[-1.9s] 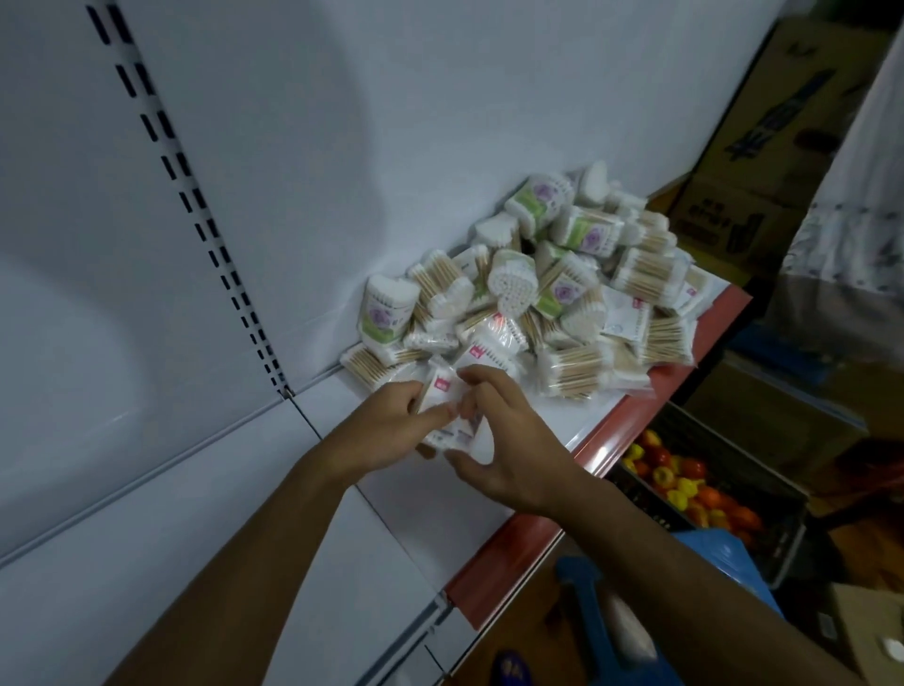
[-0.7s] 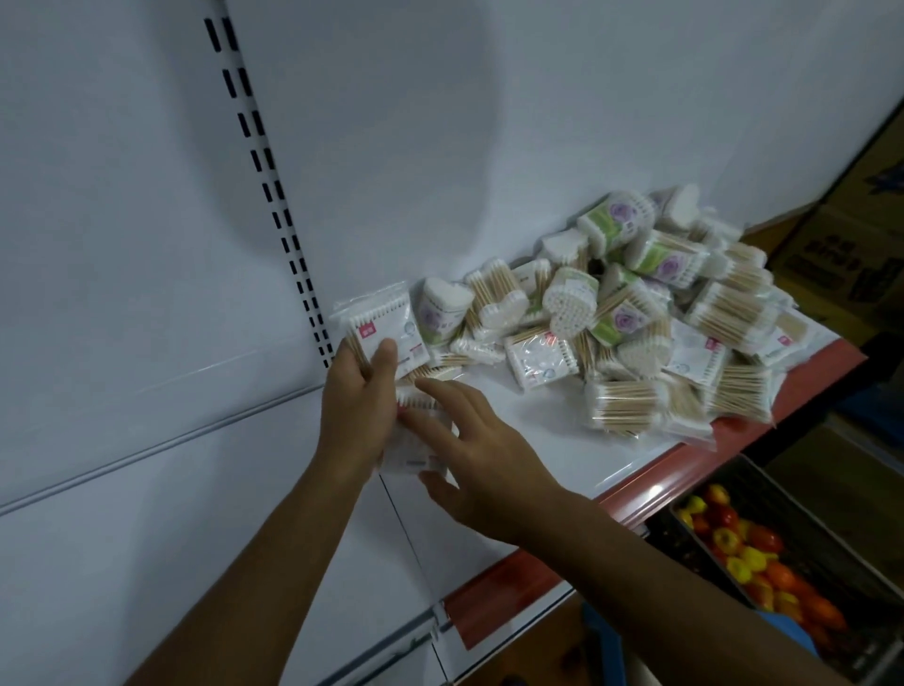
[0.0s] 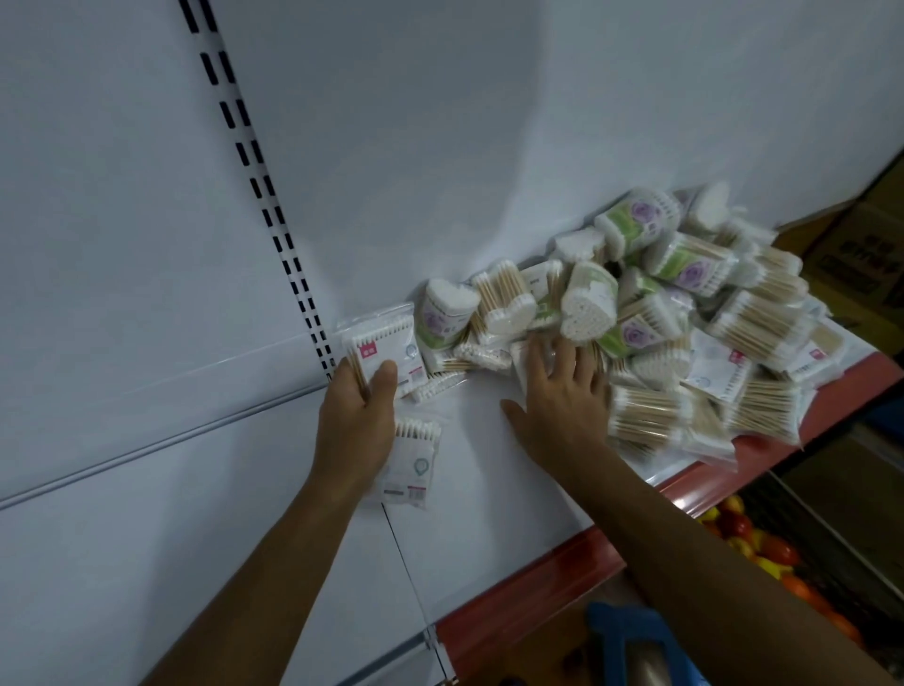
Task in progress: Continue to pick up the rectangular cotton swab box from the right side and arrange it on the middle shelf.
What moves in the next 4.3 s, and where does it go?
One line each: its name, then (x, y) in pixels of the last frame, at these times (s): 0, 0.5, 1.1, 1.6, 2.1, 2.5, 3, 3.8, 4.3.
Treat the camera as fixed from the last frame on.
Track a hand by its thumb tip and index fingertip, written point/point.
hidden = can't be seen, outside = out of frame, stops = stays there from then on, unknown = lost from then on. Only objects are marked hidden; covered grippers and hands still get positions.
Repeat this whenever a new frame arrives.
flat cotton swab packet with pink logo: (383, 354) (360, 364) (57, 460) outside outside outside outside outside outside
flat cotton swab packet with pink logo: (408, 460) (379, 473) (139, 591) outside outside outside outside outside outside
flat cotton swab packet with pink logo: (544, 362) (475, 412) (183, 475) outside outside outside outside outside outside
left hand: (388, 359)/(389, 359) (365, 370)/(371, 366) (177, 459)/(169, 430) outside outside outside outside outside outside
right hand: (506, 411)/(541, 347) (476, 446)/(473, 382) (193, 520)/(183, 422) outside outside outside outside outside outside

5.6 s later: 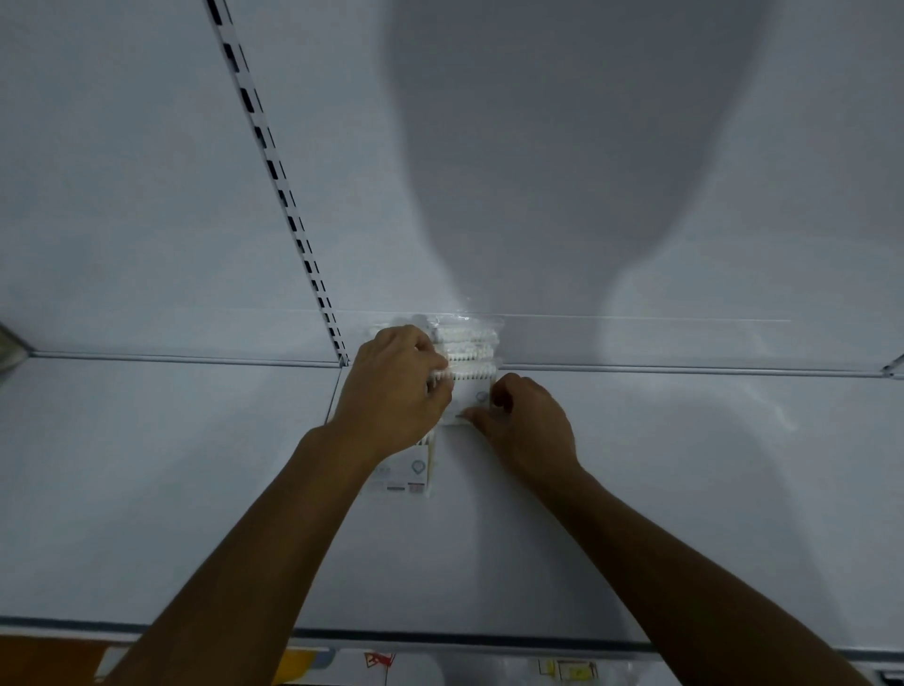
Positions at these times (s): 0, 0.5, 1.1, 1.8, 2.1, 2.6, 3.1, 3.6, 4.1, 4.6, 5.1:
heart-shaped cotton swab tub: hidden hidden outside hidden hidden hidden outside outside outside (779, 607) outside
left hand: (449, 373)/(445, 357) (670, 355)/(640, 300) outside outside outside outside outside outside outside (711, 524)/(646, 516) outside
right hand: (463, 409)/(493, 406) (647, 399)/(678, 355) outside outside outside outside outside outside outside (813, 643)/(756, 501) outside

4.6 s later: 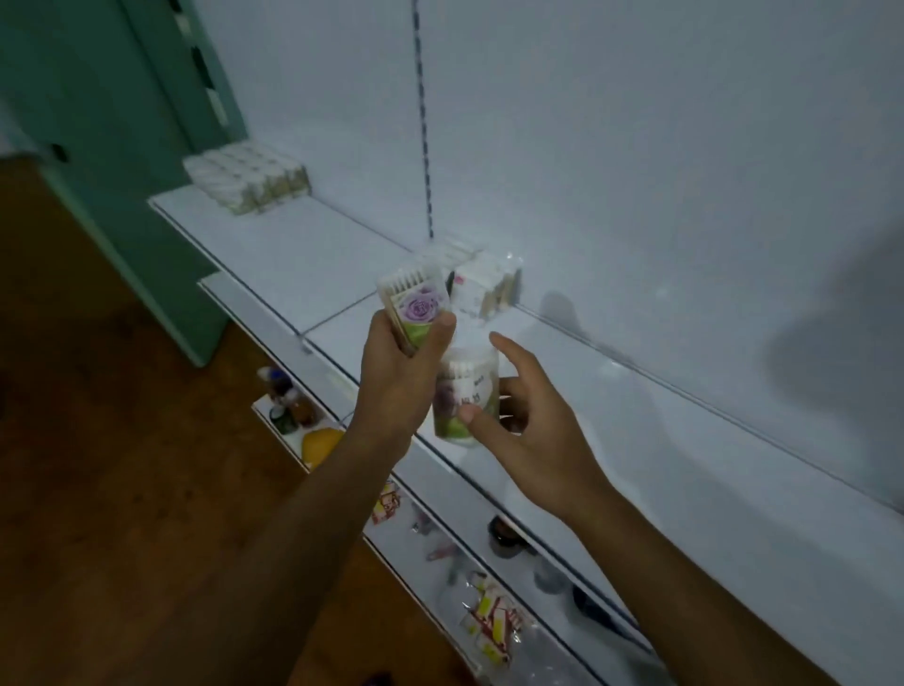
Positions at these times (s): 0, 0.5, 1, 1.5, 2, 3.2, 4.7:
heart-shaped cotton swab tub: (417, 303) (79, 221) (152, 158) (215, 104) (200, 75) (230, 139) (200, 139)
heart-shaped cotton swab tub: (466, 395) (175, 303) (210, 226) (267, 176) (295, 181) (289, 169) (289, 169)
left hand: (445, 312)/(428, 303) (130, 232)/(133, 233) (185, 177)/(182, 173) (259, 138)/(259, 135) (247, 118)/(255, 118) (258, 161)/(274, 161) (293, 203)/(332, 176)
right hand: (460, 406)/(490, 334) (170, 313)/(193, 259) (200, 231)/(226, 202) (260, 186)/(285, 163) (288, 193)/(316, 176) (263, 196)/(289, 183) (294, 211)/(357, 221)

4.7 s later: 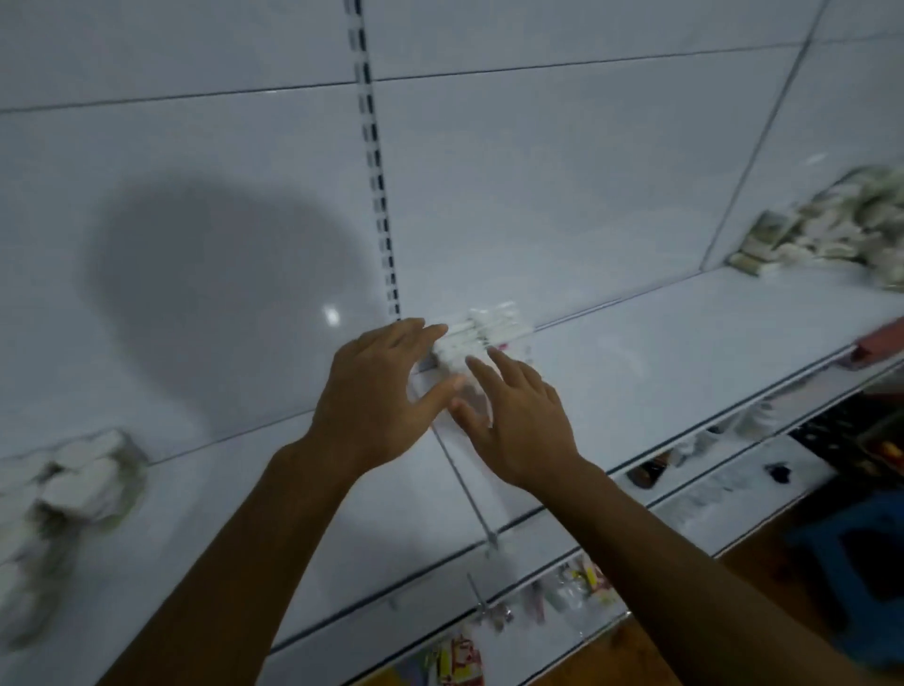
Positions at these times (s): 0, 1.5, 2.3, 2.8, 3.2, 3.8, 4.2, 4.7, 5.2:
heart-shaped cotton swab tub: hidden outside outside outside outside outside outside (879, 168) (797, 212)
heart-shaped cotton swab tub: hidden hidden outside outside outside outside (873, 232) (829, 245) (772, 276)
left hand: (461, 380)/(437, 327) outside outside outside outside/(887, 205) (900, 183)/(869, 182) (867, 193)/(838, 195) (828, 198)/(793, 203) (752, 238)/(730, 236)
right hand: (451, 394)/(468, 355) outside outside outside outside outside (884, 236)/(875, 228) (838, 243)/(819, 230) (776, 274)/(766, 251)

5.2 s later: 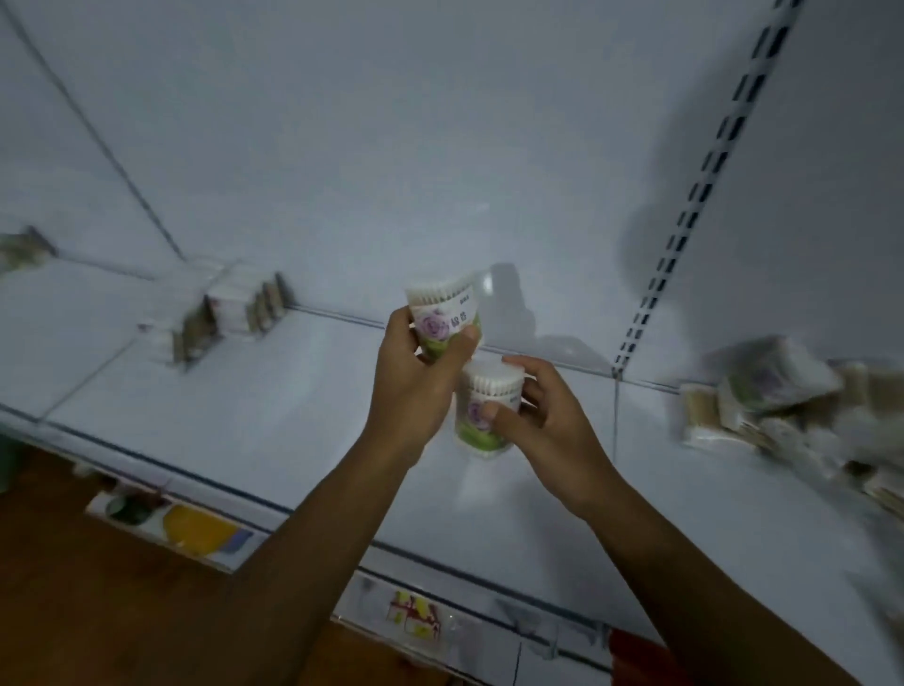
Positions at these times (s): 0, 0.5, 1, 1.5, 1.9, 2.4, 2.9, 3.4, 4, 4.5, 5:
heart-shaped cotton swab tub: (445, 314) (3, 370) outside outside outside outside outside outside outside outside hidden
heart-shaped cotton swab tub: (487, 407) (152, 437) outside outside outside outside outside outside outside outside hidden
left hand: (472, 331)/(446, 309) (73, 382)/(53, 370) outside outside outside outside outside outside outside outside outside/(38, 336)
right hand: (482, 408)/(498, 366) (147, 441)/(149, 391) outside outside outside outside outside outside outside outside (32, 412)/(126, 396)

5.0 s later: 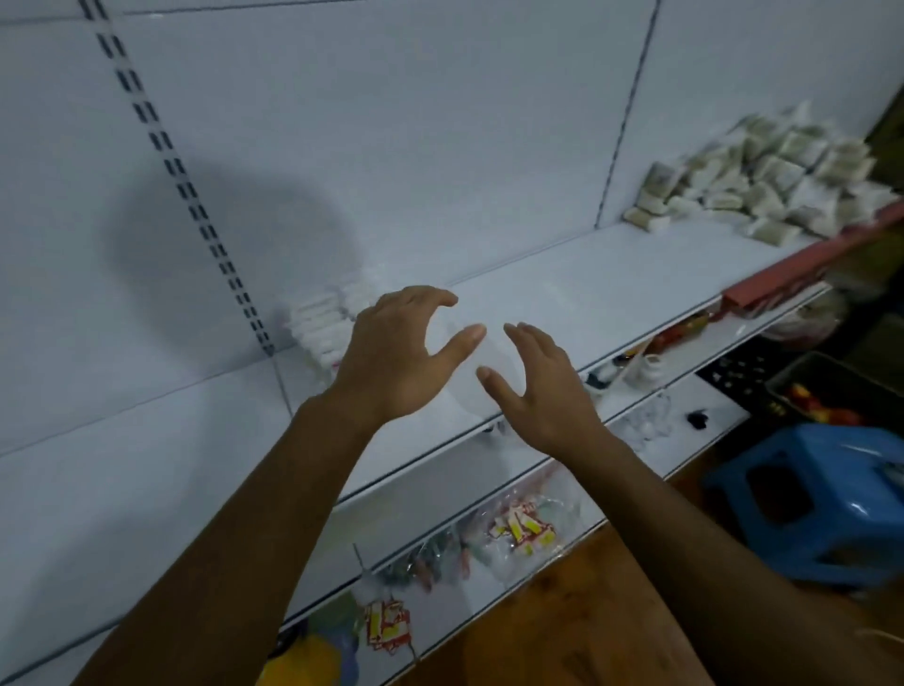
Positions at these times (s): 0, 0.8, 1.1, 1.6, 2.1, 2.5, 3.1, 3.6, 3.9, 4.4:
flat cotton swab packet with pink logo: hidden (824, 216) (824, 216) (817, 212) (834, 177) (781, 169) (761, 164) (762, 150) (740, 154) (737, 156)
flat cotton swab packet with pink logo: (771, 232) (771, 232) (771, 232) (771, 232) (771, 232) (771, 232) (770, 228) (774, 204) (757, 208) (751, 213)
left hand: (483, 322)/(457, 296) (779, 194)/(755, 187) (783, 186)/(759, 182) (837, 180)/(802, 183) (795, 194)/(777, 190) (770, 177)/(767, 174) (758, 183)/(751, 170) (759, 161)/(749, 155) (743, 164)/(723, 163) (735, 170)/(722, 166)
right hand: (479, 363)/(508, 321) (761, 240)/(776, 221) (770, 235)/(782, 216) (818, 236)/(813, 219) (834, 185)/(838, 181) (793, 188)/(787, 190) (774, 227)/(771, 225) (791, 176)/(768, 193) (794, 184)/(781, 194) (779, 197)/(776, 195)

